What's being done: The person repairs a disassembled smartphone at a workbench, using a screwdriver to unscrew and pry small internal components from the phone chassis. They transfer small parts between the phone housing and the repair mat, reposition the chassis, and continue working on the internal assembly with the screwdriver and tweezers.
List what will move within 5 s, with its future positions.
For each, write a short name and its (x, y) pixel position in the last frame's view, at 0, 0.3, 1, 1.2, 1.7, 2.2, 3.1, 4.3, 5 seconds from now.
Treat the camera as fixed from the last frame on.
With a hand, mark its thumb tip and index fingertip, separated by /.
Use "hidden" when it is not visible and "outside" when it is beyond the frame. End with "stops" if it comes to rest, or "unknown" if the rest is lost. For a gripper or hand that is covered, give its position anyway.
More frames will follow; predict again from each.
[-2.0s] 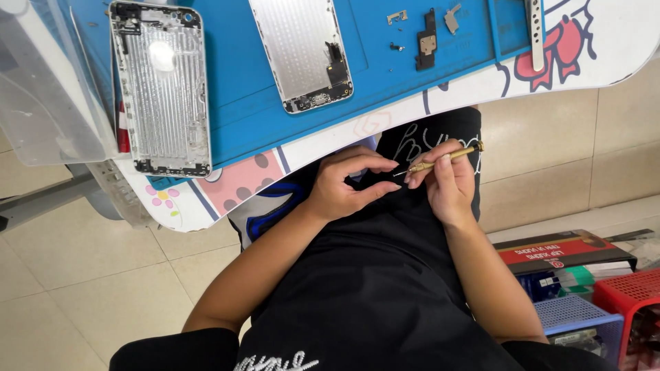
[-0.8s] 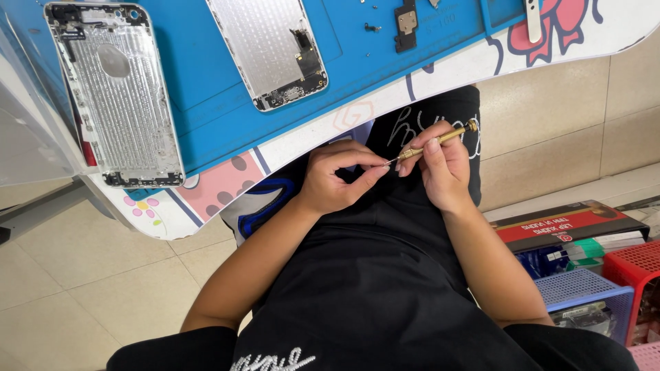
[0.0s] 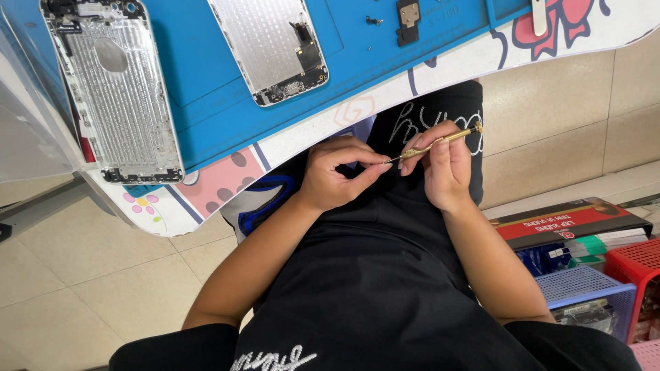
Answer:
gold precision screwdriver: (436, 143) (436, 143) (438, 142) (438, 142) (437, 142) (437, 143) (426, 139) (325, 86) (326, 90)
left hand: (385, 167)/(385, 160) (386, 168)/(385, 161) (387, 167)/(387, 158) (388, 170)/(387, 156) (388, 167)/(385, 159) (388, 169)/(385, 152) (388, 166)/(391, 146) (391, 164)/(381, 145) (393, 164)/(379, 152)
right hand: (443, 141)/(423, 145) (441, 141)/(421, 145) (441, 139)/(421, 143) (443, 139)/(424, 143) (443, 138)/(424, 142) (445, 140)/(425, 143) (399, 151)/(405, 129) (288, 95)/(299, 73) (289, 95)/(298, 78)

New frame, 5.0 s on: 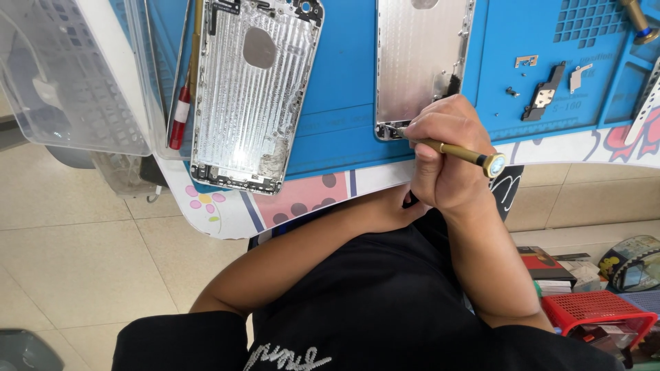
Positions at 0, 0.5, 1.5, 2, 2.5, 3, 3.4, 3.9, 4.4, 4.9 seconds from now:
gold precision screwdriver: (454, 150) (442, 148) (399, 151) (394, 141) (394, 140) (394, 139) (394, 138) (546, 144) (535, 153) (544, 164)
left hand: (432, 205)/(418, 189) (431, 204)/(424, 187) (432, 203)/(434, 192) (432, 203)/(433, 194) (431, 201)/(431, 191) stops
right hand: (413, 144)/(419, 127) (404, 134)/(407, 125) (392, 157)/(402, 139) (397, 139)/(425, 130) (395, 148)/(428, 143) (401, 145)/(419, 136) (392, 147)/(427, 143) (540, 150)/(547, 135) (534, 155)/(539, 144) (542, 166)/(549, 156)

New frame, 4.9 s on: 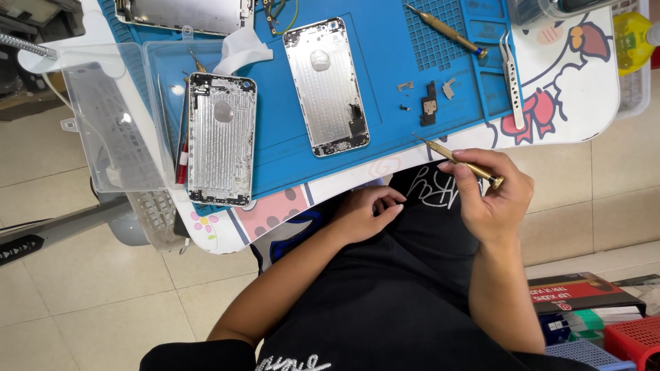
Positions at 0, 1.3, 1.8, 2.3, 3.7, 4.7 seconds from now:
gold precision screwdriver: (459, 160) (441, 194) (440, 193) (440, 194) (442, 192) (447, 192)
right hand: (457, 162)/(461, 153) (456, 186)/(443, 190) (454, 187)/(442, 190) (454, 187)/(441, 190) (456, 185)/(444, 189) (462, 193)/(447, 185)

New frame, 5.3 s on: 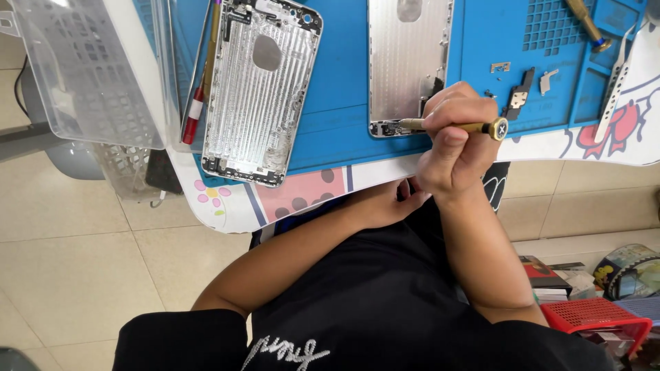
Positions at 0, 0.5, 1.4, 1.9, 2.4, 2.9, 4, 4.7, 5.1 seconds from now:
gold precision screwdriver: (450, 127) (446, 130) (445, 126) (438, 134) (414, 139) (393, 133) hidden hidden hidden
right hand: (451, 138)/(443, 117) (450, 142)/(444, 119) (447, 136)/(440, 116) (432, 137)/(425, 123) (399, 144)/(402, 119) (401, 144)/(424, 140) (376, 151)/(373, 119) (377, 148)/(379, 129) (380, 145)/(382, 134)

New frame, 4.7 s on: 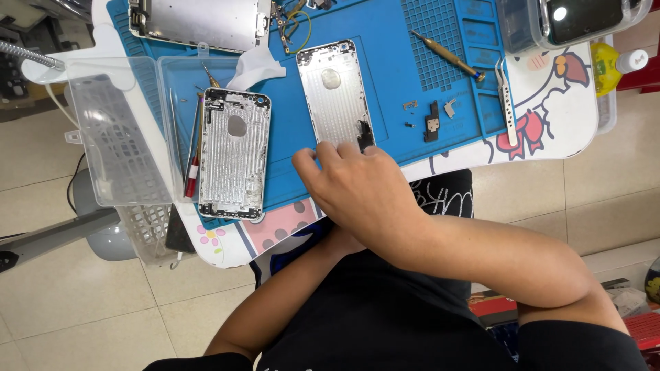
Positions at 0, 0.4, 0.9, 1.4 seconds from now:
gold precision screwdriver: hidden hidden (378, 164) (394, 228)
right hand: (327, 172)/(322, 157) (330, 170)/(328, 161) (383, 176)/(374, 154) (393, 229)/(392, 217)

